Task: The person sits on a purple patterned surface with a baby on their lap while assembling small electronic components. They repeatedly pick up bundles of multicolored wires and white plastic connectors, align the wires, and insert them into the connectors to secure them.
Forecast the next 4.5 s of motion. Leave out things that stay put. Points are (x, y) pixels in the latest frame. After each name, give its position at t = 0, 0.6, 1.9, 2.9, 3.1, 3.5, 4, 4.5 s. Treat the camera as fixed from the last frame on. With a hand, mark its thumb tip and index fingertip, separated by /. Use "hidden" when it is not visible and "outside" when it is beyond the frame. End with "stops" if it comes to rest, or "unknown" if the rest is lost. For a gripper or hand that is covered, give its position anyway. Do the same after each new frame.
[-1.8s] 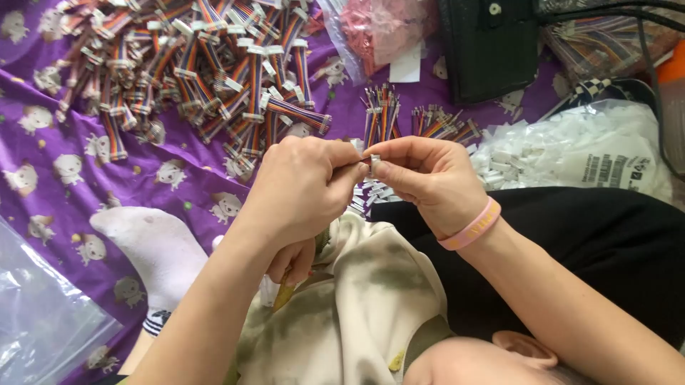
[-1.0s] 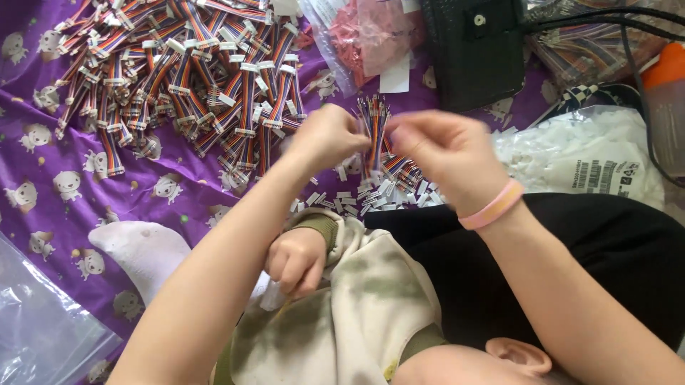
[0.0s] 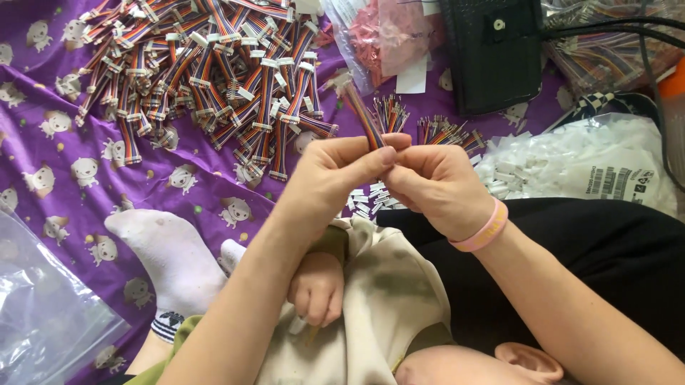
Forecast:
multicolored wire ribbon: (366, 123) (355, 163) (354, 175) (350, 199) (349, 202) (351, 193) (352, 187) (356, 189)
white plastic connector: hidden hidden (379, 152) (390, 179) (388, 179) (386, 176) (383, 175) (390, 172)
left hand: (387, 158)/(404, 143) (361, 133)/(378, 127) (371, 164)/(384, 165) (373, 192)/(376, 205) (372, 194)/(375, 207) (372, 189)/(376, 199) (371, 188)/(372, 200) (368, 167)/(372, 186)
right hand: (394, 175)/(385, 186) (405, 166)/(389, 152) (418, 180)/(395, 113) (406, 179)/(387, 164) (405, 182)/(386, 165) (401, 180)/(385, 162) (389, 183)/(381, 168) (400, 175)/(387, 162)

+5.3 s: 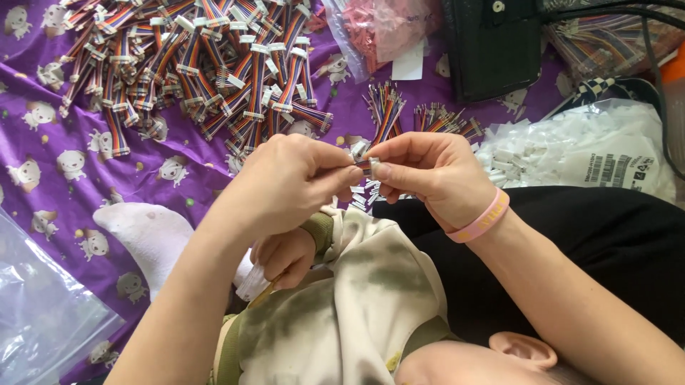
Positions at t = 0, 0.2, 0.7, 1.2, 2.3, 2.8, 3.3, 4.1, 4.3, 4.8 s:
multicolored wire ribbon: hidden hidden hidden hidden hidden hidden (377, 153) (345, 116) (344, 107) (331, 133)
left hand: (350, 178)/(350, 189) (351, 176)/(346, 189) (350, 171)/(333, 192) (354, 168)/(345, 179) (259, 104)/(226, 57) (345, 199)/(334, 146) (378, 157)/(364, 155) (356, 124)/(346, 143) (372, 133)/(375, 136) (312, 98)/(335, 88)
right hand: (380, 173)/(371, 159) (378, 172)/(372, 158) (382, 175)/(371, 158) (376, 174)/(370, 160) (394, 162)/(384, 135) (381, 213)/(370, 168) (382, 196)/(375, 193) (394, 165)/(365, 157) (371, 159)/(359, 161) (354, 173)/(351, 181)

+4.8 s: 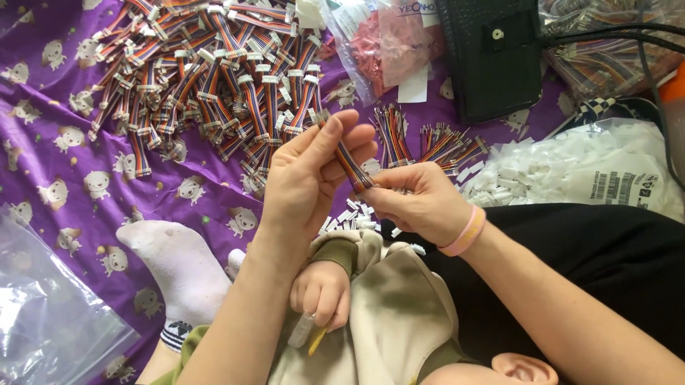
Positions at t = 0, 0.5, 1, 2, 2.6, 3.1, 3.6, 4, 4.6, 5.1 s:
multicolored wire ribbon: (347, 158) (369, 202) (360, 186) (346, 196) (340, 204) (338, 204) (338, 204) (339, 203) (339, 202) (343, 195)
handful of white plastic connectors: (402, 192) hidden hidden (412, 191) (428, 202) (428, 199) (428, 201) (422, 191) (413, 178) (411, 179)
left hand: (330, 127)/(350, 116) (390, 175)/(402, 187) (376, 164)/(385, 161) (368, 191)/(380, 193) (359, 203)/(370, 205) (357, 203)/(367, 205) (358, 202)/(370, 206) (355, 201)/(364, 210) (352, 200)/(358, 212) (366, 199)/(373, 211)
right hand: (369, 196)/(365, 203) (384, 163)/(379, 163) (391, 150)/(380, 149) (392, 174)/(374, 161) (391, 186)/(374, 176) (390, 188)/(376, 172) (392, 190)/(376, 175) (389, 193)/(373, 174) (384, 194)/(376, 181) (380, 191)/(378, 178)

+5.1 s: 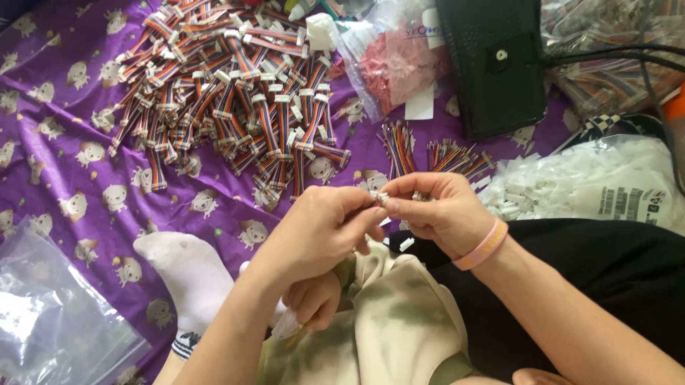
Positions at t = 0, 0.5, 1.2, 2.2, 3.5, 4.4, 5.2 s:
multicolored wire ribbon: (353, 212) (351, 213) (349, 186) hidden hidden hidden hidden
white plastic connector: (382, 199) (379, 202) (375, 180) hidden hidden hidden hidden
multicolored wire ribbon: hidden hidden hidden (384, 120) (391, 198) (370, 207) (365, 216)
white plastic connector: hidden hidden hidden hidden hidden (397, 181) (382, 191)
left hand: (377, 218)/(382, 229) (367, 217)/(376, 230) (356, 185)/(366, 197) (384, 147)/(381, 138) (407, 190)/(419, 191) (386, 192)/(397, 196) (379, 211)/(391, 212)
right hand: (389, 207)/(388, 195) (386, 211)/(385, 198) (390, 190)/(387, 177) (407, 173)/(401, 162) (414, 151)/(397, 151) (408, 158)/(394, 159) (395, 183)/(381, 175)

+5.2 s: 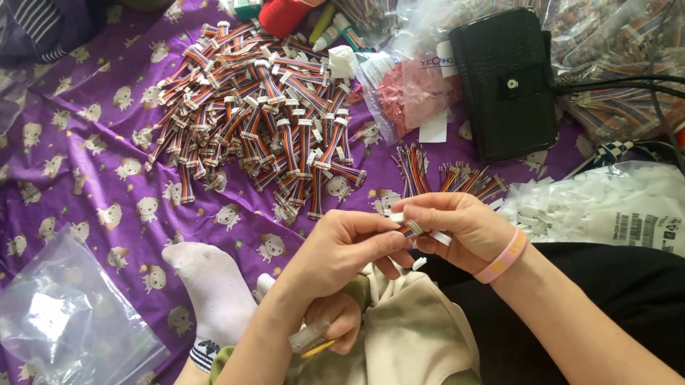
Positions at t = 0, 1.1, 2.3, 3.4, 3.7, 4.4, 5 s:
handful of white plastic connectors: (440, 236) (452, 244) (445, 222) (449, 220) (441, 225) (443, 223) hidden
multicolored wire ribbon: (383, 242) (364, 254) (383, 240) (386, 237) (381, 238) (380, 230) (344, 176)
white plastic connector: (400, 218) (403, 232) (405, 227) (410, 224) (404, 228) (406, 222) (359, 170)
left hand: (397, 238)/(409, 239) (385, 249)/(394, 255) (396, 245)/(403, 258) (398, 241)/(401, 249) (397, 241)/(404, 250) (394, 228)/(393, 237) (346, 186)/(348, 188)
right hand: (413, 211)/(400, 202) (419, 238)/(404, 216) (413, 234)/(405, 225) (417, 230)/(409, 221) (412, 234)/(403, 226) (409, 233)/(401, 227) (413, 237)/(412, 238)

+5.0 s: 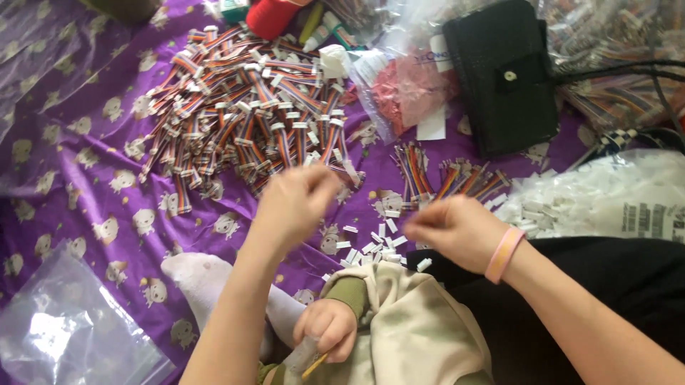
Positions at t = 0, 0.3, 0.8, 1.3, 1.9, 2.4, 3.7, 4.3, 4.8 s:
pile of ribbon cables with white connectors: (248, 118) (245, 97) (233, 97) (252, 110) stops
multicolored wire ribbon: hidden hidden hidden hidden hidden (435, 171) (402, 143) (399, 157) (416, 205)
left hand: (336, 186)/(339, 188) (345, 203)/(346, 157) (289, 134)/(324, 97) (455, 185)/(437, 166) (459, 197)/(458, 174) (428, 157)/(439, 143) (422, 171)/(435, 168) (425, 178)/(434, 168) (426, 183)/(438, 191)
right hand: (408, 235)/(406, 235) (422, 261)/(426, 243) (436, 270)/(449, 263) (391, 292)/(395, 307) (385, 295)/(381, 312) (470, 149)/(453, 179) (431, 192)/(423, 189) (423, 198)/(425, 203) (449, 165)/(440, 178)

